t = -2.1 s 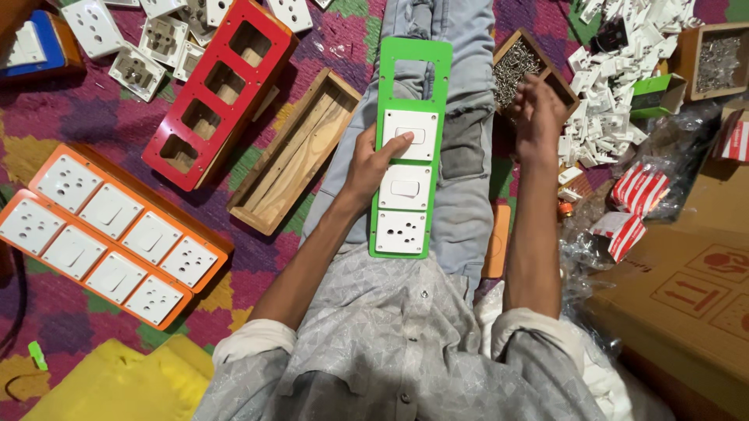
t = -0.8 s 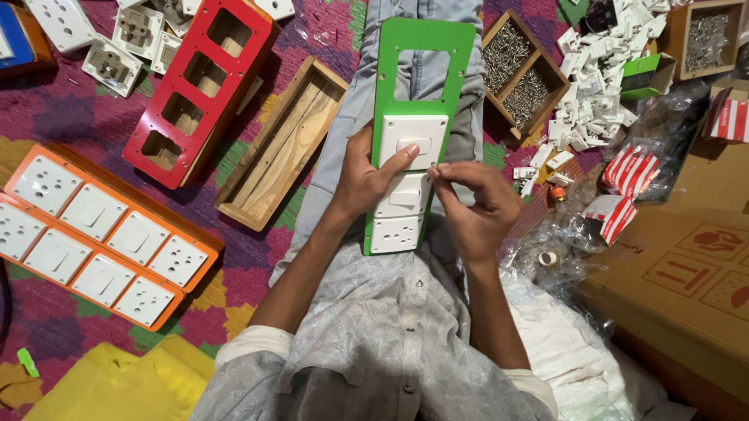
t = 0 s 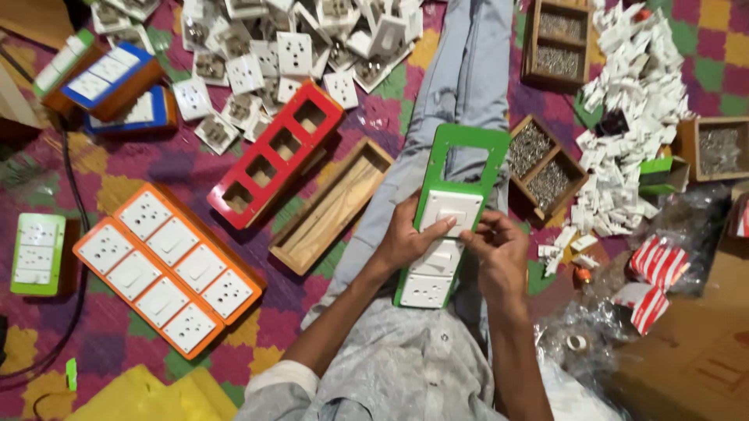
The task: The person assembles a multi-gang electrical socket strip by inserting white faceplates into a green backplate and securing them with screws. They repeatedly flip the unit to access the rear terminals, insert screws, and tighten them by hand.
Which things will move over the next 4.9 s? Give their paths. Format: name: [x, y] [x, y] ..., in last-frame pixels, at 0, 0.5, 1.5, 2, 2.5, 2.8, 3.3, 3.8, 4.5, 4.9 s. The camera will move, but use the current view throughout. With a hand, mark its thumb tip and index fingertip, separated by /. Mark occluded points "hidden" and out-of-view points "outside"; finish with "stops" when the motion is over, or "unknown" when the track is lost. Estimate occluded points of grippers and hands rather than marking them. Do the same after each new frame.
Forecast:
green backplate with switches: [451, 215] [437, 213] [424, 195] [452, 220] [451, 282] [475, 189] [438, 182] [444, 184] [451, 186] [455, 188]
left hand: [451, 221]/[451, 201] [437, 216]/[437, 199] [422, 194]/[387, 156] [427, 259]/[470, 211] [400, 297]/[459, 253] [441, 241]/[458, 223] [411, 193]/[452, 195] [420, 195]/[453, 200] [426, 202]/[454, 205] [426, 204]/[453, 208]
right hand: [463, 232]/[471, 215] [458, 236]/[462, 212] [424, 266]/[449, 223] [486, 288]/[492, 227] [537, 326]/[492, 261] [568, 180]/[568, 176] [550, 191]/[548, 191] [553, 190]/[556, 187] [473, 220]/[482, 211] [466, 213]/[469, 203]

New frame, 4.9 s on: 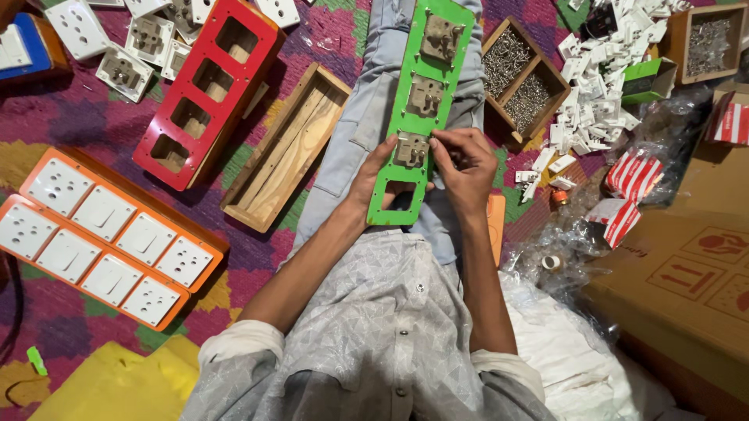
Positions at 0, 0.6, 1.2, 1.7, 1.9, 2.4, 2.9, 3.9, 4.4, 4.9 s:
green backplate with switches: [420, 115] [410, 111] [412, 113] [414, 112] [413, 113] [418, 114] [406, 106] [403, 126] stops
left hand: [389, 137]/[419, 138] [375, 129]/[414, 130] [376, 133]/[415, 129] [377, 132]/[414, 130] [377, 133]/[415, 130] [377, 135]/[416, 135] [427, 199]/[400, 119] [423, 167]/[422, 153] [425, 173]/[426, 161] [426, 171]/[425, 160]
right hand: [433, 143]/[436, 131] [427, 151]/[428, 138] [427, 154]/[433, 133] [427, 154]/[437, 141] [428, 156]/[433, 135] [428, 154]/[439, 136] [414, 225]/[436, 169] [507, 77]/[510, 79] [505, 77]/[510, 79] [511, 105]/[527, 109]

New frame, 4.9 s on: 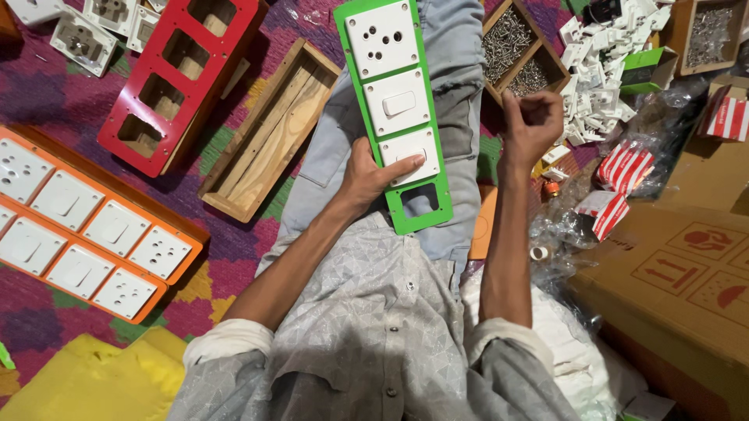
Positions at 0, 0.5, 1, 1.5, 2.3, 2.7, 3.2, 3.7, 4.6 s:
green backplate with switches: [399, 112] [399, 112] [405, 114] [391, 108] [418, 193] [371, 117] [378, 126] [386, 120] [388, 120]
small metal screw: [515, 97] [450, 175] [439, 171] hidden hidden hidden hidden hidden hidden
left hand: [419, 162]/[418, 149] [420, 162]/[419, 150] [423, 169]/[422, 156] [410, 159]/[411, 141] [418, 238]/[471, 173] [373, 156]/[377, 77] [347, 101]/[397, 86] [351, 102]/[408, 85] [354, 102]/[411, 87]
right hand: [509, 92]/[525, 97] [453, 178]/[457, 171] [435, 180]/[446, 176] [440, 172]/[447, 160] [531, 158]/[511, 178] [596, 91]/[560, 96] [520, 104]/[519, 101] [515, 105]/[522, 93] [528, 95]/[532, 95]

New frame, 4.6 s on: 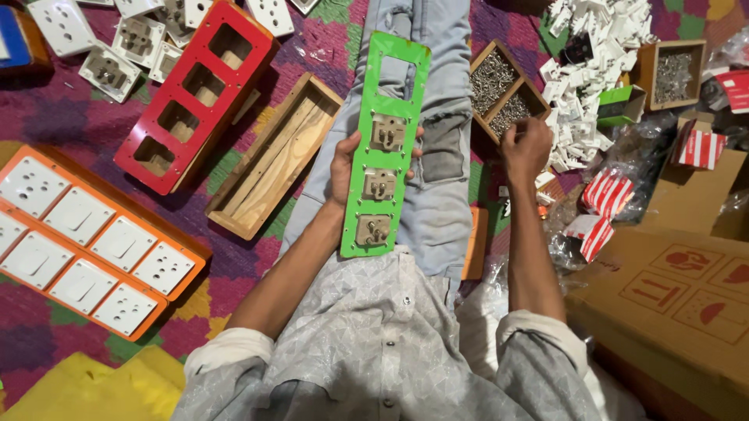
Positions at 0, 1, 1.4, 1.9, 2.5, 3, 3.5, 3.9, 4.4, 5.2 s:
green backplate with switches: [385, 146] [387, 145] [387, 144] [385, 144] [381, 145] [381, 144] [381, 145] [371, 144] [434, 126] [400, 122]
left hand: [355, 129]/[406, 117] [358, 130]/[400, 129] [358, 128]/[399, 127] [355, 130]/[397, 129] [348, 130]/[391, 125] [349, 129]/[393, 128] [347, 130]/[391, 126] [333, 127]/[388, 113] [373, 160]/[365, 103] [407, 109]/[366, 52]
right hand: [514, 127]/[517, 127] [414, 125]/[417, 116] [415, 123]/[419, 114] [413, 125]/[418, 115] [405, 138]/[410, 132] [405, 139]/[412, 118] [406, 140]/[419, 116] [435, 175]/[413, 140] [505, 203]/[499, 185] [464, 238]/[434, 197]

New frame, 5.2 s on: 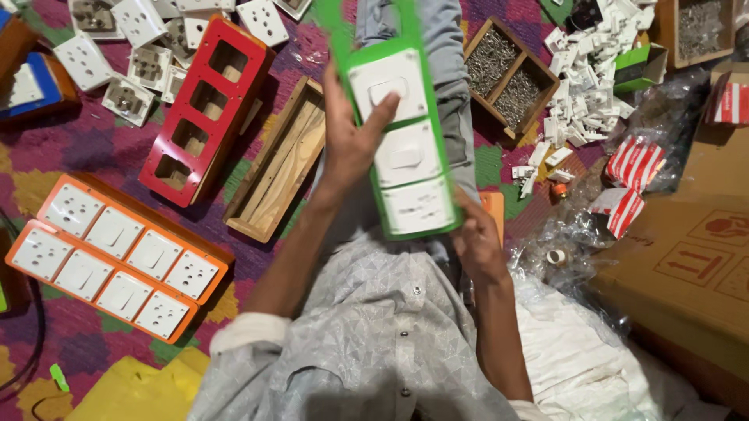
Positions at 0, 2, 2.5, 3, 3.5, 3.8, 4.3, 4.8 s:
green backplate with switches: [393, 111] [413, 185] [414, 186] [410, 192] stops
white five-pin socket: hidden [422, 141] [491, 203] [480, 201] [487, 202] [487, 204] [485, 199] [479, 196]
left hand: [397, 97]/[354, 47] [437, 177]/[457, 122] [455, 215]/[461, 144] [431, 223]/[446, 163] stops
right hand: [470, 221]/[438, 183] [517, 210]/[524, 183] [504, 206]/[503, 205] [487, 202]/[507, 207] [495, 203]/[513, 199] [493, 201]/[514, 196] [469, 203]/[490, 175] [525, 130]/[526, 123]

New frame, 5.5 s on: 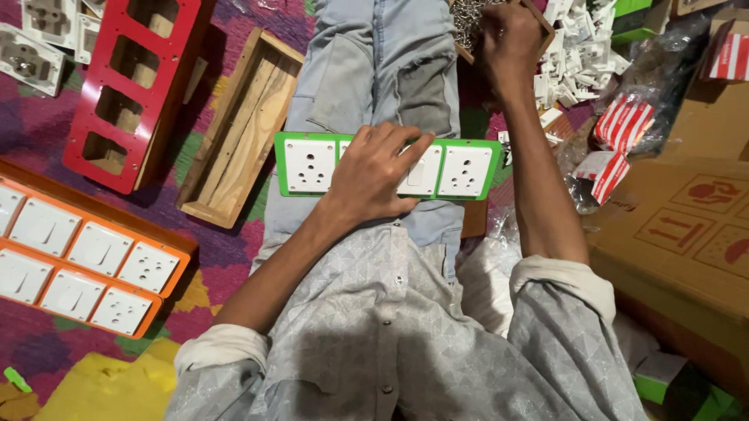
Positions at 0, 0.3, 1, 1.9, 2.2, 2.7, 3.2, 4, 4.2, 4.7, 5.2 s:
green backplate with switches: [387, 166] [386, 167] [385, 166] [386, 162] [384, 163] [425, 117] [357, 123] [364, 117] stops
white five-pin socket: [465, 171] [464, 171] [464, 171] [464, 168] [461, 171] [491, 66] [361, 40] [368, 36] stops
small metal screw: hidden [503, 19] [451, 151] hidden hidden hidden hidden hidden hidden hidden hidden
left hand: [412, 199]/[428, 136] [412, 202]/[429, 136] [413, 200]/[429, 135] [415, 200]/[432, 136] [410, 206]/[451, 150] [424, 172]/[426, 78] [316, 83]/[381, 71] [321, 79]/[383, 69] stops
right hand: [490, 24]/[485, 12] [511, 19]/[508, 14] [453, 160]/[464, 148] [451, 146]/[474, 130] [492, 121]/[483, 118] [545, 66]/[534, 68] [511, 72]/[514, 68] [413, 76]/[418, 63] [403, 73]/[407, 58] [397, 71]/[400, 59] [397, 72]/[397, 61]

